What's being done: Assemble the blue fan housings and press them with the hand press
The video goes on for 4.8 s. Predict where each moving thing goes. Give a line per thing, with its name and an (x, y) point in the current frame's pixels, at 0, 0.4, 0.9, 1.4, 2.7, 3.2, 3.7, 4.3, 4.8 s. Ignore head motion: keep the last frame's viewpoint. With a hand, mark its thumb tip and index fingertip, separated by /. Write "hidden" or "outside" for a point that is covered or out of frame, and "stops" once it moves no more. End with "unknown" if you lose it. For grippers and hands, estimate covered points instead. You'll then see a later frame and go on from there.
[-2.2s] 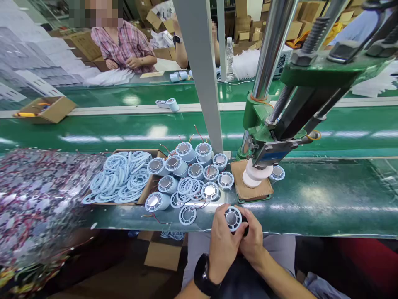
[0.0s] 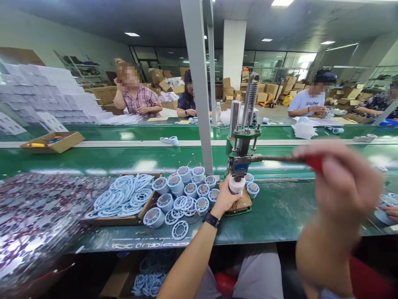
hand press lever with red knob: (286, 159) (284, 141) (261, 115) stops
blue fan housing: (236, 186) (236, 186) (236, 189) (279, 201) (283, 200) stops
blue fan housing: (202, 205) (202, 205) (212, 217) (218, 216) (218, 216) (218, 217) (219, 220) (218, 224) (219, 223)
blue plastic grille ring: (180, 230) (180, 230) (180, 230) (180, 230) (211, 228) (204, 228) (217, 217) (218, 222) (219, 221)
left hand: (243, 196)/(237, 176) (237, 196)/(229, 176) (213, 236)/(220, 215) (182, 233)/(175, 224) (210, 229)/(205, 216) (204, 224)/(200, 216) (212, 211)/(216, 204) (216, 230)/(221, 208) (214, 229)/(220, 208)
right hand: (303, 156)/(284, 149) (296, 134)/(306, 110) (228, 189)/(246, 174) (273, 198)/(287, 185) (213, 224)/(209, 211) (217, 226)/(218, 207) (219, 226)/(218, 209) (221, 230)/(219, 208) (220, 229)/(219, 208)

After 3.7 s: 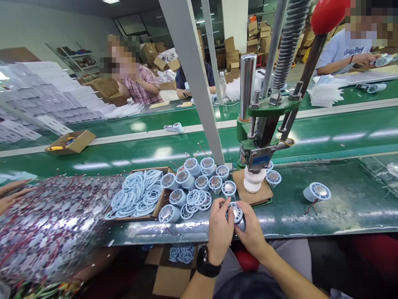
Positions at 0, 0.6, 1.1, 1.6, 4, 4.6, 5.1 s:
blue fan housing: (236, 214) (236, 218) (236, 218) (234, 216) hidden hidden (255, 176)
left hand: (228, 207)/(231, 198) (235, 227)/(238, 203) (232, 226)/(236, 203) (234, 224)/(234, 203) unknown

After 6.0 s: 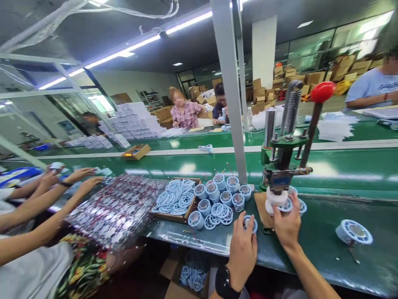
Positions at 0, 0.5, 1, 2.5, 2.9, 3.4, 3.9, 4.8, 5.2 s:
hand press lever with red knob: (314, 123) (314, 123) (314, 123) (314, 123) (314, 123) (328, 135) (323, 129) (314, 120) (314, 120)
blue fan housing: (279, 204) (302, 210) (338, 218) stops
blue fan housing: (249, 223) (253, 226) (262, 246) (254, 244) (255, 215) (274, 204) (274, 204) (320, 227) (332, 224)
blue plastic grille ring: hidden hidden (219, 226) (254, 243) hidden hidden hidden hidden hidden
left hand: (247, 235)/(253, 220) (204, 226)/(209, 220) (221, 230)/(227, 228) (253, 254)/(252, 228) (259, 225)/(257, 208) (281, 213)/(278, 195) (271, 214)/(268, 195) (188, 201)/(192, 197) (187, 203)/(187, 204)

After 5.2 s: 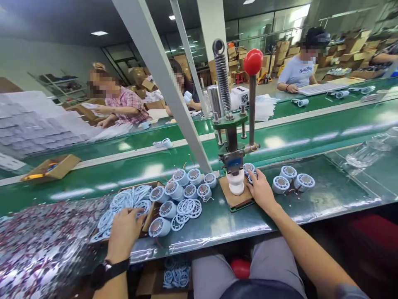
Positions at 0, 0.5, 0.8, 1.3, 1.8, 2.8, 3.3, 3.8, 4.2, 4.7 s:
blue fan housing: (254, 177) (246, 219) (247, 219) (237, 223) (228, 225) (228, 222) (228, 224) (233, 224) (235, 225) (224, 224)
blue plastic grille ring: (138, 213) (215, 226) (215, 226) (213, 225) (213, 231) hidden hidden hidden hidden hidden
blue plastic grille ring: hidden hidden hidden hidden hidden hidden (183, 211) (209, 225) (211, 225) (224, 222)
left hand: (143, 212)/(144, 213) (209, 222)/(216, 216) (213, 235)/(216, 215) (215, 231)/(210, 210) (218, 251)/(200, 215) (149, 261)/(156, 250) (187, 215)/(189, 211) (213, 232)/(209, 221) (212, 233)/(210, 214) (224, 229)/(218, 209)
right hand: (253, 182)/(249, 171) (251, 225)/(238, 222) (248, 224)/(242, 209) (236, 228)/(233, 211) (226, 231)/(223, 213) (224, 228)/(226, 211) (228, 227)/(226, 212) (233, 230)/(230, 214) (235, 230)/(232, 213) (226, 227)/(227, 209)

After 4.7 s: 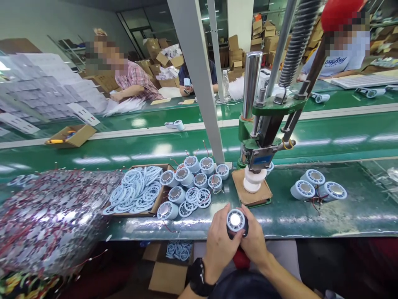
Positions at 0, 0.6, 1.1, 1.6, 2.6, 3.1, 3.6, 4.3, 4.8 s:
hand press lever with red knob: (317, 66) (317, 66) (317, 66) (317, 66) (317, 66) (329, 71) (343, 75) (321, 60) (321, 60)
blue fan housing: (236, 222) (239, 237) (242, 246) (245, 249) (241, 182) (253, 181) (254, 183) (278, 184) (296, 185)
blue fan housing: (167, 211) (167, 211) (167, 211) (167, 211) (167, 211) (167, 211) (167, 211) (177, 230) (230, 213)
blue plastic grille ring: (236, 220) (239, 236) (241, 247) (245, 256) hidden hidden hidden hidden hidden
left hand: (234, 226)/(230, 206) (247, 249)/(215, 220) (247, 260)/(221, 229) (248, 263)/(214, 248) (251, 189)/(245, 174) (262, 193)/(252, 166) (232, 193)/(230, 178) (182, 227)/(177, 218) (213, 209)/(215, 199)
right hand: (236, 224)/(240, 206) (238, 240)/(256, 215) (243, 246)/(259, 229) (247, 248)/(258, 237) (361, 72)/(377, 4) unknown

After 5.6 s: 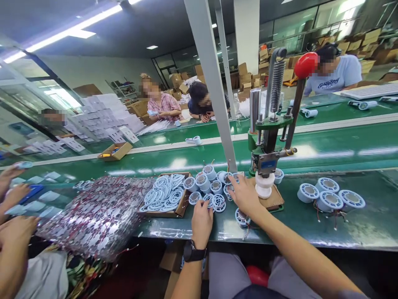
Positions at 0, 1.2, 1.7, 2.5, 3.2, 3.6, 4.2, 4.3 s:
blue fan housing: (243, 217) (238, 218) (257, 228) (251, 224) (253, 188) (264, 186) stops
blue plastic grille ring: (208, 202) (230, 228) (234, 231) (250, 228) hidden hidden hidden hidden
left hand: (208, 209)/(211, 203) (230, 236)/(230, 226) (236, 237)/(231, 215) (251, 236)/(251, 217) (260, 195)/(254, 182) (272, 194)/(265, 179) (252, 202)/(250, 190) (221, 206)/(225, 200)
right hand: (231, 193)/(229, 181) (239, 215)/(234, 204) (261, 239)/(253, 223) (255, 237)/(257, 210) (312, 60)/(292, 56) (322, 61)/(292, 87) (332, 109)/(309, 98) (298, 144)/(315, 107)

